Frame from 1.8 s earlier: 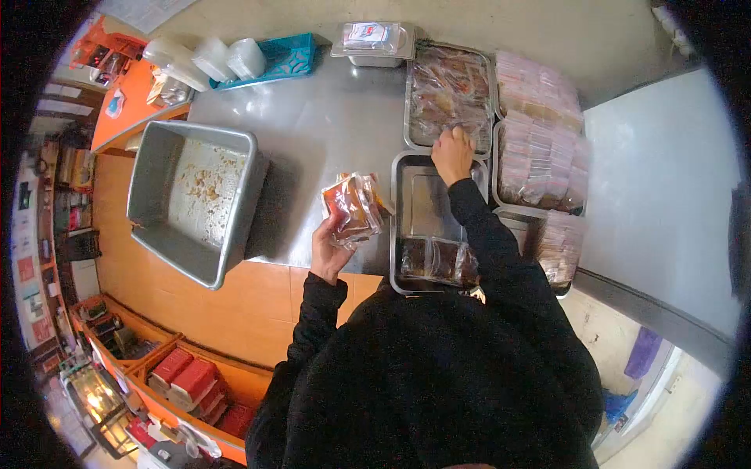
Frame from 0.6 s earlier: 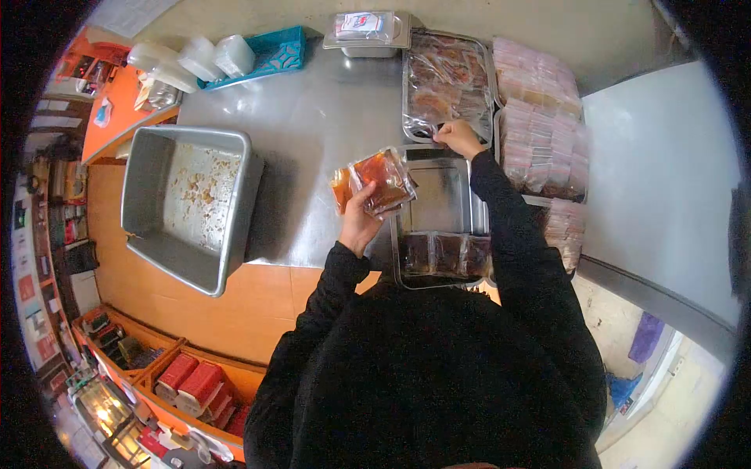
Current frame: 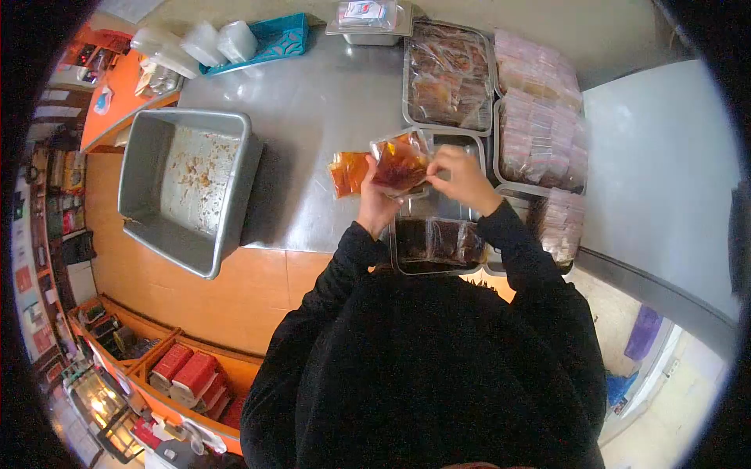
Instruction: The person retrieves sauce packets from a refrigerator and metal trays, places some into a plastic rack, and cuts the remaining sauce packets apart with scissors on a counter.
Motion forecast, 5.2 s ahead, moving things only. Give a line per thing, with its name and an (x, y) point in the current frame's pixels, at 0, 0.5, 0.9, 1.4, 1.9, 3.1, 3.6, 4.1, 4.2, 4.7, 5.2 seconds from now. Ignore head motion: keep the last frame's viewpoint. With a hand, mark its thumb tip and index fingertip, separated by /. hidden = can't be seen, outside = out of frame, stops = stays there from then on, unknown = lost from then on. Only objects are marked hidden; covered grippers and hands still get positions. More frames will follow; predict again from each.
bunch of red-brown sauce packets: (399, 171) (391, 169) (371, 156) (360, 165) (367, 163) (370, 193) (385, 188) (373, 188) (369, 199) (356, 223) (370, 209)
red-brown sauce packet: hidden hidden hidden (447, 101) (453, 125) hidden hidden hidden hidden hidden hidden
red-brown sauce packet: hidden hidden hidden hidden hidden (444, 111) (408, 162) (375, 184) (371, 196) (357, 218) hidden
red-brown sauce packet: hidden hidden hidden hidden hidden hidden hidden hidden hidden (449, 105) (372, 204)
left hand: (374, 157)/(404, 153) (365, 166)/(388, 152) (365, 163)/(373, 152) (342, 166)/(352, 153) (353, 160)/(368, 152) (359, 190)/(365, 179) (353, 168)/(384, 160) (362, 189)/(369, 182) (358, 202)/(364, 194) (343, 223)/(350, 213) (343, 208)/(364, 198)
right hand: (432, 174)/(439, 171) (417, 164)/(425, 170) (433, 128)/(434, 132) (431, 98)/(458, 93) (453, 122)/(447, 121) (438, 102)/(450, 103) (420, 151)/(417, 136) (431, 114)/(439, 110) (429, 117)/(441, 110) (440, 104)/(452, 111) (392, 200)/(408, 202)

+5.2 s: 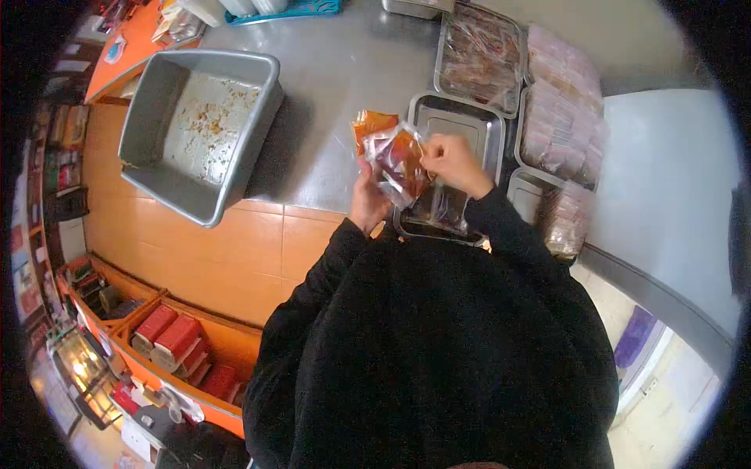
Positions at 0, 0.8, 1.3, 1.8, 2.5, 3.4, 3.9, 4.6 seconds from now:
bunch of red-brown sauce packets: (395, 166) (335, 241) (370, 229) hidden hidden hidden (79, 296) (102, 290)
stack of orange sauce packets: (372, 127) (362, 154) (373, 268) hidden hidden hidden (78, 297) (96, 290)
strips of dark sauce packets: (439, 208) (439, 208) (439, 208) (442, 211) hidden (66, 249) (76, 220) hidden
left hand: (369, 161)/(390, 156) (330, 247)/(320, 224) (361, 250)/(371, 231) unknown
right hand: (423, 158)/(438, 163) (373, 156)/(361, 133) (390, 285)/(377, 256) (447, 212)/(461, 189) (446, 173)/(460, 166) (68, 245)/(67, 246) (78, 217)/(79, 217) (88, 304)/(88, 304)

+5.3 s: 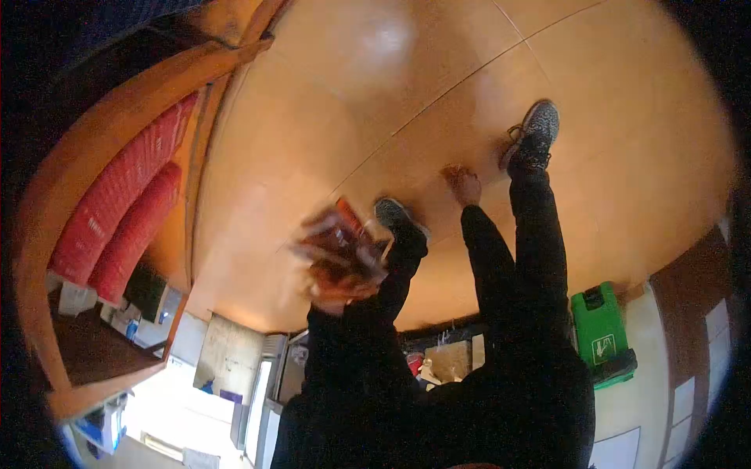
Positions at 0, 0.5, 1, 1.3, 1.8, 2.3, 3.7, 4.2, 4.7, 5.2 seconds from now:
stack of orange sauce packets: (343, 283) outside hidden hidden hidden hidden hidden hidden hidden hidden

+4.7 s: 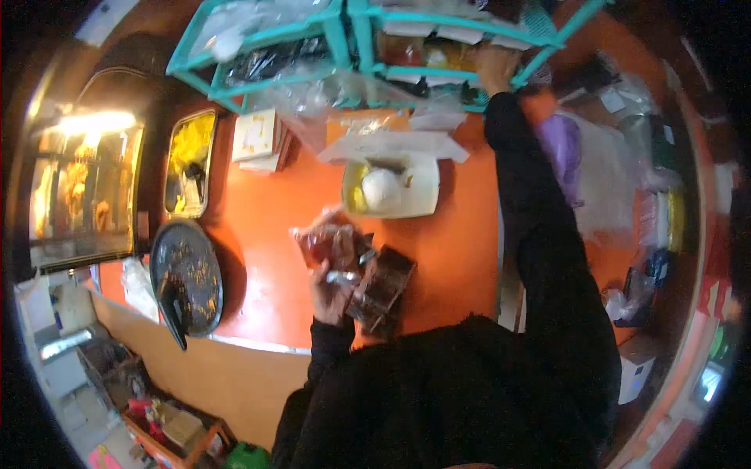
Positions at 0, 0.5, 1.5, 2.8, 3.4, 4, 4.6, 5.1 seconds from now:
bunch of red-brown sauce packets: (330, 246) (377, 227) (445, 257) (449, 257) (464, 277) (451, 250) (455, 242) (503, 108)
left hand: (325, 263)/(338, 239) (367, 245)/(384, 217) (392, 267)/(437, 226) (376, 246)/(418, 214) (384, 246)/(429, 218) (377, 258)/(431, 215) (371, 274)/(408, 212) (518, 98)/(501, 79)
right hand: (474, 44)/(486, 39) (442, 162)/(452, 150) (481, 236)/(485, 235) (523, 271)/(531, 268) (529, 311)/(542, 287) (473, 275)/(487, 248) (479, 243)/(507, 209) (530, 93)/(515, 80)

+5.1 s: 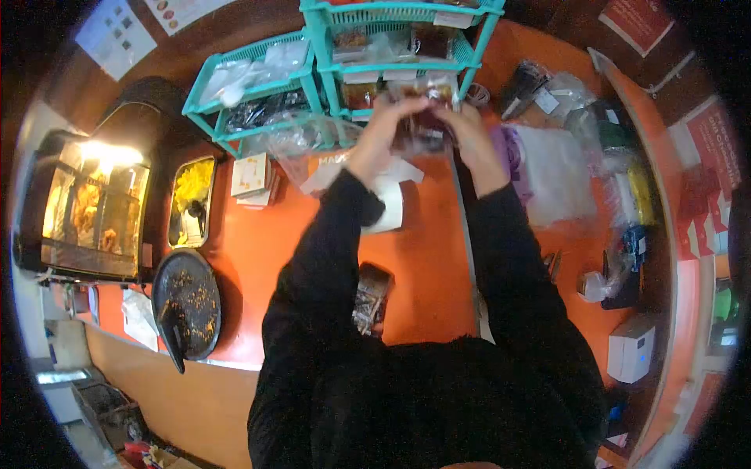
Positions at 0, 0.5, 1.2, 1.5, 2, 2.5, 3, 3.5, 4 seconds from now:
bunch of red-brown sauce packets: (420, 117) (430, 44) (430, 41) (437, 44) (437, 44) (437, 44) hidden hidden hidden
strips of dark sauce packets: (371, 299) (371, 299) (371, 299) (371, 299) (371, 299) (371, 299) (366, 305) (371, 313) (398, 334)
black-handled scissors: (553, 267) (553, 267) (553, 267) (553, 267) (553, 267) (553, 267) (553, 267) (553, 291) (549, 318)
left hand: (422, 105)/(417, 98) (424, 27)/(423, 32) (420, 46)/(412, 45) (417, 51)/(406, 45) (390, 54)/(384, 48) (344, 92)/(344, 76) (355, 322)/(336, 303) (374, 306)/(363, 297) (399, 321)/(397, 305)
right hand: (435, 101)/(429, 97) (447, 24)/(442, 27) (445, 41)/(449, 40) (430, 55)/(438, 62) (411, 57)/(411, 50) (441, 130)/(444, 127) (383, 292)/(392, 287) (539, 295)/(550, 291) (546, 328)/(542, 319)

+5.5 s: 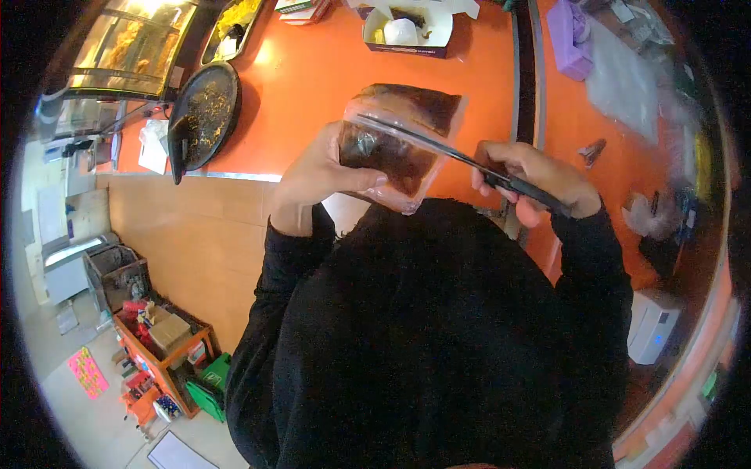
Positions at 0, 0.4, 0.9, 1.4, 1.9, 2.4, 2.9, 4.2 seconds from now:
strips of dark sauce packets: (399, 143) (404, 149) (407, 159) (361, 135) (354, 128) (335, 121) (370, 122) (370, 122)
black-handled scissors: (475, 164) (464, 161) (460, 152) (391, 127) (351, 109) (354, 95) (443, 119) (443, 119)
single dark sauce packet: hidden hidden hidden hidden hidden hidden (312, 71) outside
small brown sauce packet: (407, 16) (407, 16) (407, 16) (407, 16) (407, 16) (407, 16) (407, 16) outside
left hand: (383, 180)/(395, 134) (388, 184)/(401, 143) (404, 180)/(411, 134) (339, 134)/(347, 81) (312, 131)/(341, 78) (318, 108)/(331, 69) (316, 64)/(300, 51) outside
right hand: (485, 171)/(474, 178) (471, 160)/(467, 177) (465, 151)/(454, 168) (415, 133)/(378, 132) (355, 117)/(350, 109) (331, 111)/(343, 96) (442, 92)/(450, 89) outside

